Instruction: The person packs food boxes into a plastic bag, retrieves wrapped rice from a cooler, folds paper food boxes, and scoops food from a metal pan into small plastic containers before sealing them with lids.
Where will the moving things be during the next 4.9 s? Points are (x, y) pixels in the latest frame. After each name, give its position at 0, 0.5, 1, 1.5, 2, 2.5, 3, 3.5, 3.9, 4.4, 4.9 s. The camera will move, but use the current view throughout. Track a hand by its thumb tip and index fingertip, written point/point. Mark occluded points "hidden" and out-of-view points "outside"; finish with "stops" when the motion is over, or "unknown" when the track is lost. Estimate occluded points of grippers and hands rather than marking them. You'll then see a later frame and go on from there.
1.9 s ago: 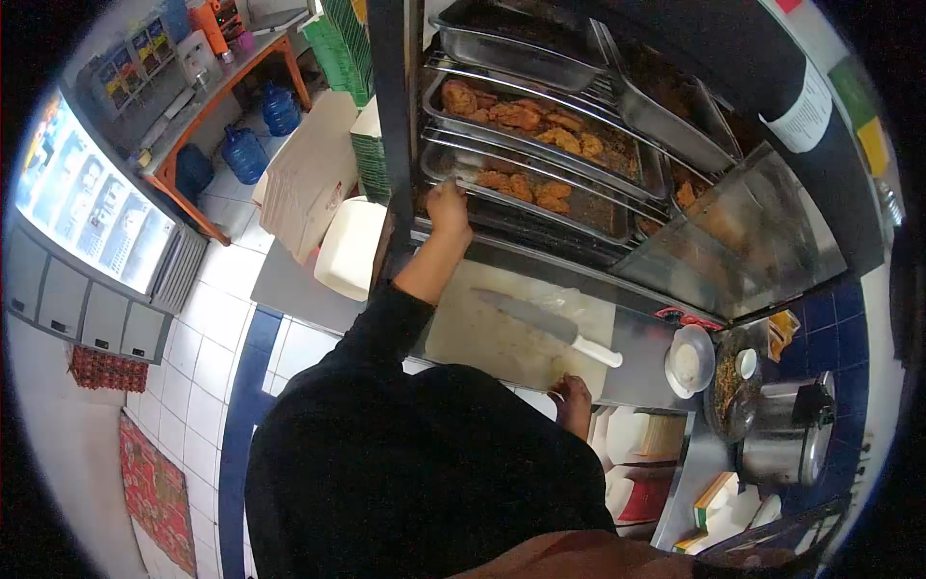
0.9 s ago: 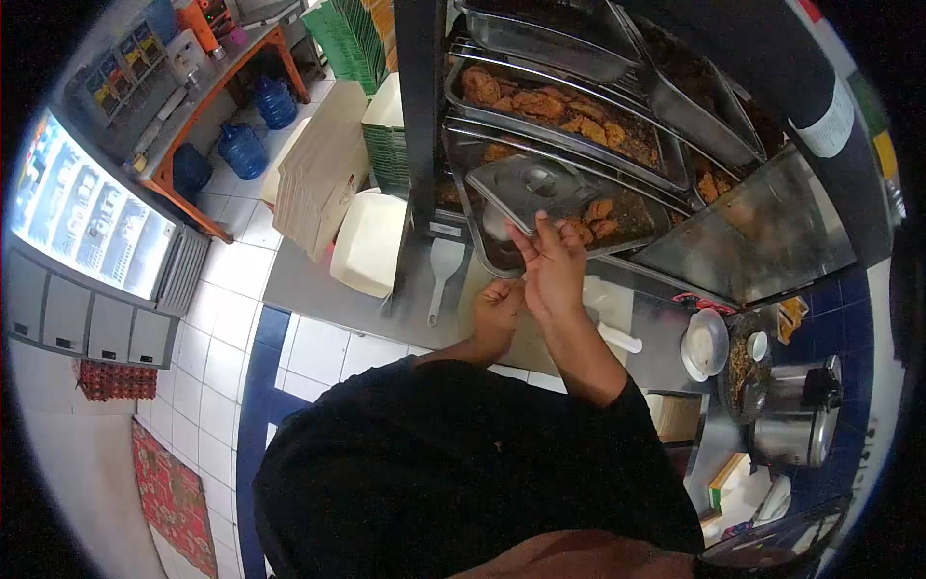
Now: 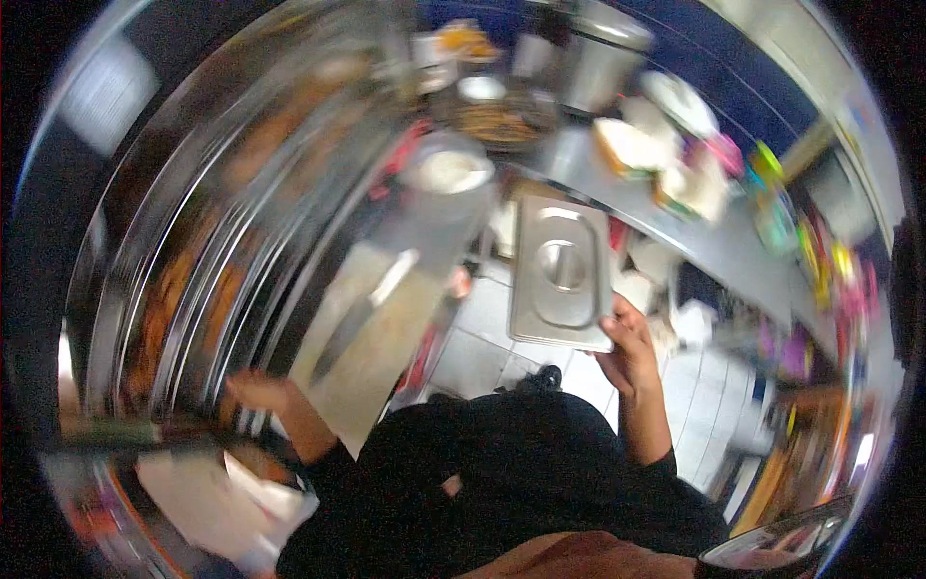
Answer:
small rectangular metal pan: (556, 266) (751, 319) (759, 252) (765, 241) stops
metal pan lid: (561, 269) (762, 312) (770, 247) (767, 237) (737, 192) (707, 196) stops
small clear plastic container: hidden hidden (724, 144) (724, 144) (724, 144) (719, 137) (731, 123) (755, 190) (758, 204) (769, 202) (754, 196)
small clear plastic container: hidden hidden hidden hidden hidden hidden (732, 123) (762, 187) (766, 199) (765, 198) (746, 213)
small clear plastic container: hidden hidden hidden hidden hidden hidden (733, 123) (763, 185) (768, 197) (766, 197) (747, 213)
left hand: (233, 374)/(241, 362) (665, 302)/(655, 285) (733, 271)/(734, 259) (765, 242)/(761, 236) (739, 192)/(735, 194) (710, 202)/(704, 199) (742, 219)/(740, 210) (766, 192)/(754, 179) (770, 207)/(757, 193) (768, 202)/(757, 187) (746, 201)/(739, 205)
right hand: (611, 321)/(596, 300) (761, 339)/(757, 335) (768, 265)/(765, 263) (767, 253)/(766, 256) (792, 210)/(787, 206) (716, 138)/(725, 136) (742, 131)/(738, 130) (768, 194)/(768, 183) (776, 206)/(773, 186) (783, 200)/(780, 184) (768, 188)/(765, 182)

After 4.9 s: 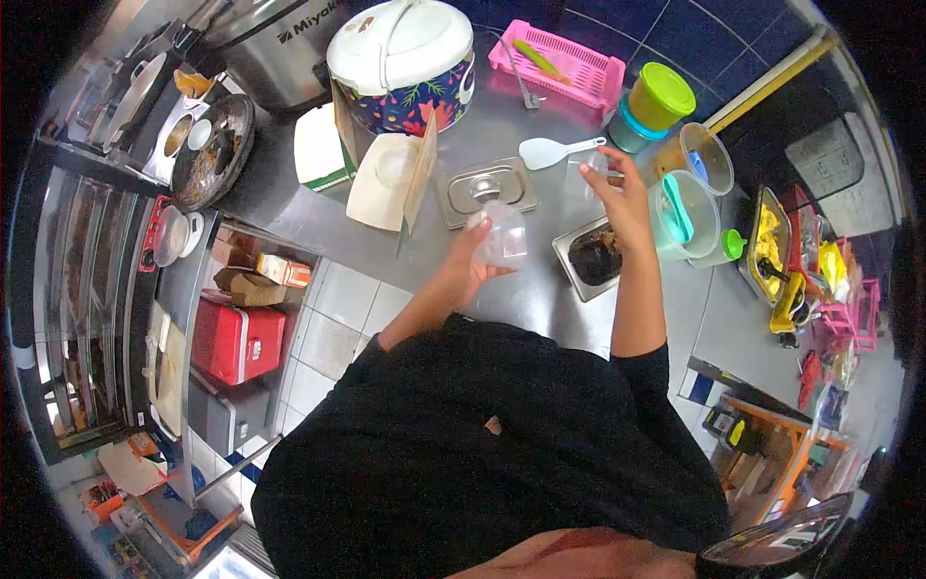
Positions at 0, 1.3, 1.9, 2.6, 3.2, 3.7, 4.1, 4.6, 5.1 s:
small clear plastic container: (586, 177) (552, 208) stops
small clear plastic container: (501, 234) (502, 299) (509, 318) (487, 302) (511, 271) (528, 250) stops
small clear plastic container: (499, 237) (500, 301) (508, 320) (482, 305) (465, 257) (470, 242) stops
clear plastic lid: hidden hidden hidden hidden hidden hidden (566, 38) (513, 122) (515, 260)
clear plastic lid: hidden hidden hidden hidden hidden hidden (566, 37) (517, 121) (524, 262)
left hand: (482, 217)/(503, 212) (490, 276)/(503, 273) (507, 294)/(517, 297) (487, 310)/(497, 280) (462, 257)/(454, 233) (454, 249)/(433, 235) (458, 253)/(437, 242) (490, 274)/(463, 232) (509, 301)/(515, 219)
right hand: (583, 168)/(599, 150) (494, 303)/(520, 275) (522, 312)/(536, 304) (515, 297)/(517, 288) (526, 165)/(516, 151) (552, 74)/(546, 52) (557, 52)/(566, 23) (521, 142)/(506, 78) (522, 280)/(530, 221)

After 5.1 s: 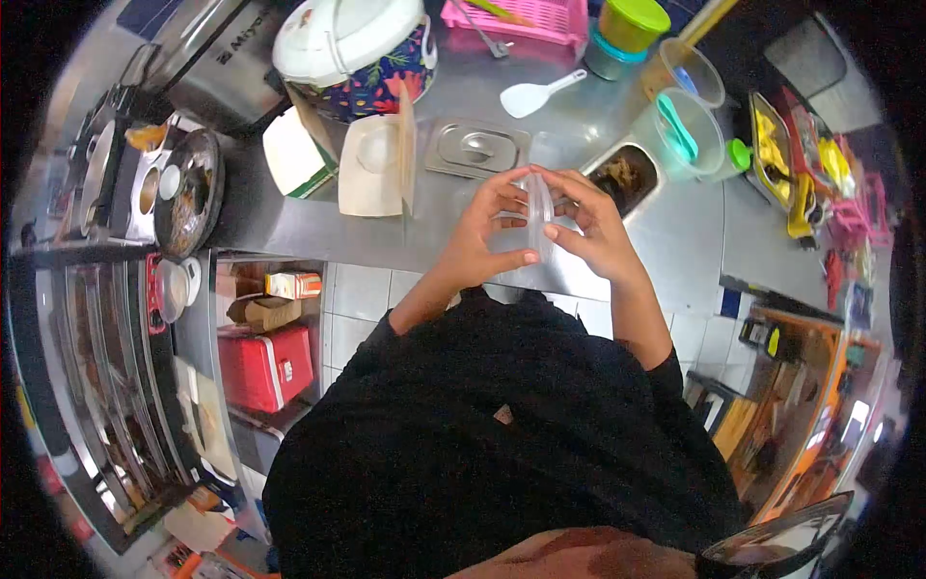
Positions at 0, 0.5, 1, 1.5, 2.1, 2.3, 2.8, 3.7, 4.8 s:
clear plastic lid: (532, 214) (579, 273) (588, 267) stops
clear plastic lid: (543, 214) (673, 243) (686, 240) stops
black measuring scoop: (604, 197) (604, 197) (596, 196) (620, 173) (601, 197) (605, 193) (612, 187) (627, 190) (621, 184)
left hand: (538, 260)/(521, 171) (588, 303)/(592, 254) (575, 234)/(559, 216) (575, 204)/(561, 181) (581, 216)/(565, 198) (585, 220)/(568, 203) (588, 221)/(569, 205) (592, 223)/(573, 207) (526, 202)/(508, 187)
right hand: (547, 234)/(538, 170) (670, 243)/(692, 225) (603, 205)/(599, 188) (627, 191)/(633, 197) (611, 196)/(617, 204) (619, 197)/(621, 208) (627, 188)/(626, 205) (668, 208)/(663, 221) (652, 207)/(645, 212)

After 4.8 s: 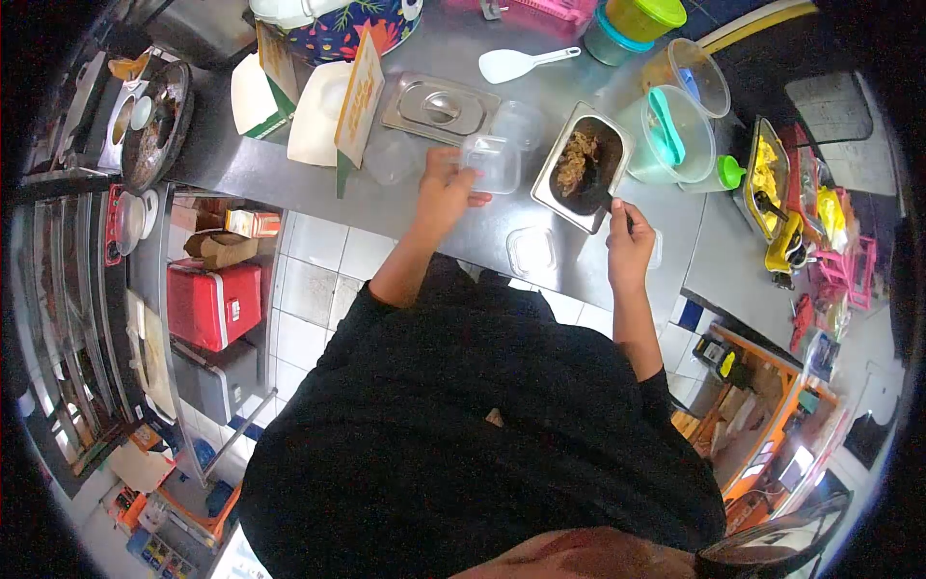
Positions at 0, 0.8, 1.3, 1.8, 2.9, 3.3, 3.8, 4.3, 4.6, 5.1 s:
small clear plastic container: (491, 164) (566, 178) (554, 181) (470, 184) (470, 169) stops
black measuring scoop: (587, 171) (604, 181) (617, 169) (589, 143) (563, 182) (578, 178) (571, 151) (572, 184) (581, 159) (564, 164)
left hand: (475, 171)/(460, 152) (554, 156)/(555, 152) (528, 155)/(536, 146) (458, 174)/(448, 162) (550, 198)/(541, 163) (551, 198)/(540, 163) (549, 201)/(540, 169) stops
right hand: (616, 202)/(608, 206) (633, 225)/(636, 226) (667, 213)/(655, 224) (583, 170)/(590, 174) (570, 193)/(573, 196) (595, 179)/(592, 188) (584, 183)/(586, 184) (585, 177)/(583, 186) (604, 163)/(605, 167) (568, 167)/(569, 173)

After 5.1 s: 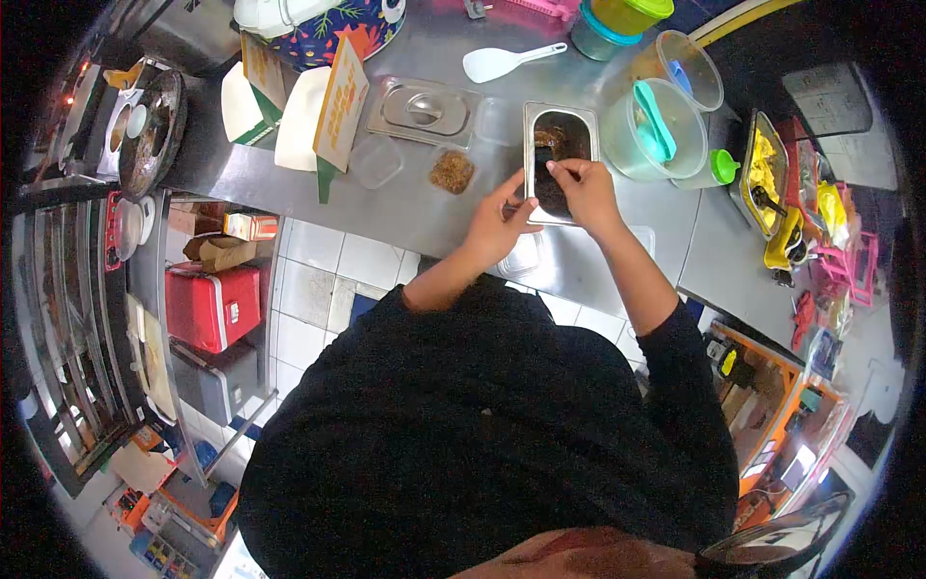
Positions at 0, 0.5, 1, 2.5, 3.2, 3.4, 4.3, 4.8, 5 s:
small rectangular metal pan: (561, 162) (556, 164) (558, 182) (558, 182) (558, 182) (558, 182) (532, 173) (532, 166) (529, 163)
small clear plastic container: (376, 161) (376, 161) (376, 161) (551, 170) (545, 183) (534, 175) (405, 181) (464, 190) (470, 190)
black measuring scoop: (547, 162) (548, 153) (548, 148) (608, 139) (576, 165) (586, 155) (528, 152) (511, 156) (510, 160)
left hand: (535, 204)/(525, 171) (532, 207)/(523, 172) (495, 200)/(485, 162) (561, 209)/(509, 89) (555, 225)/(500, 90) (550, 216)/(487, 93) (432, 200)/(355, 151) (475, 218)/(449, 139) (478, 222)/(462, 136)
right hand: (551, 165)/(553, 172) (552, 169)/(555, 170) (587, 154)/(586, 170) (679, 194)/(666, 194) (621, 240)/(628, 225) (648, 205)/(643, 200) (559, 156)/(559, 162) (523, 172)/(529, 179) (521, 170)/(526, 170)

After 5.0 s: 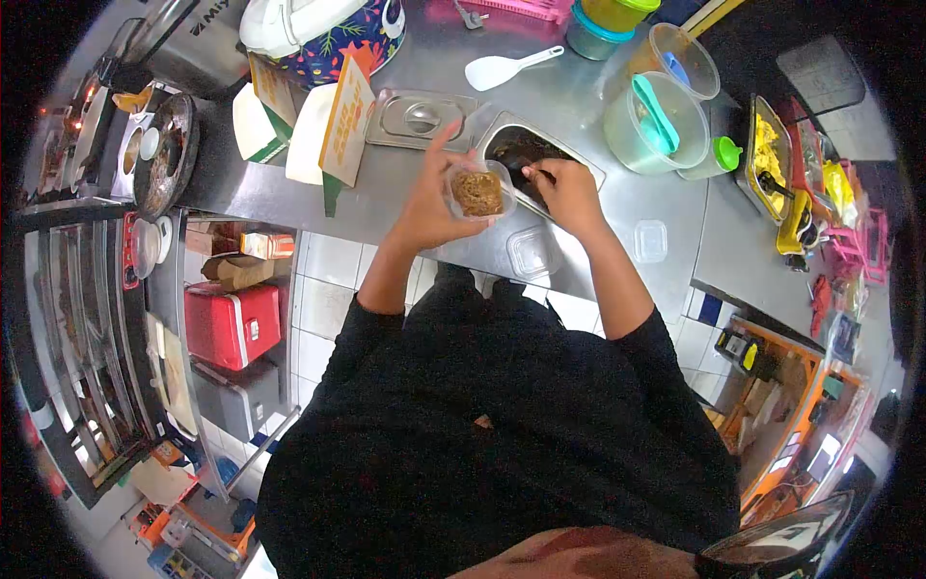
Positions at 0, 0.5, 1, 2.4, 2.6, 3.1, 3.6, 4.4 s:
small clear plastic container: (479, 193) (484, 210) (489, 218) (451, 164) (396, 194) stops
black measuring scoop: (517, 162) (513, 161) (516, 160) (574, 139) (537, 150) (471, 149) (511, 134) (542, 172)
left hand: (489, 223)/(468, 141) (489, 234)/(466, 147) (495, 246)/(483, 182) (471, 188)/(401, 120) (427, 206)/(360, 173) (415, 209)/(359, 185) (416, 202)/(360, 180) (526, 287)/(525, 251)
right hand: (527, 171)/(533, 171) (539, 153)/(532, 173) (551, 149)/(541, 162) (634, 179)/(619, 191) (582, 184)/(569, 190) (491, 190)/(495, 186) (553, 163)/(542, 171) (639, 238)/(667, 213)

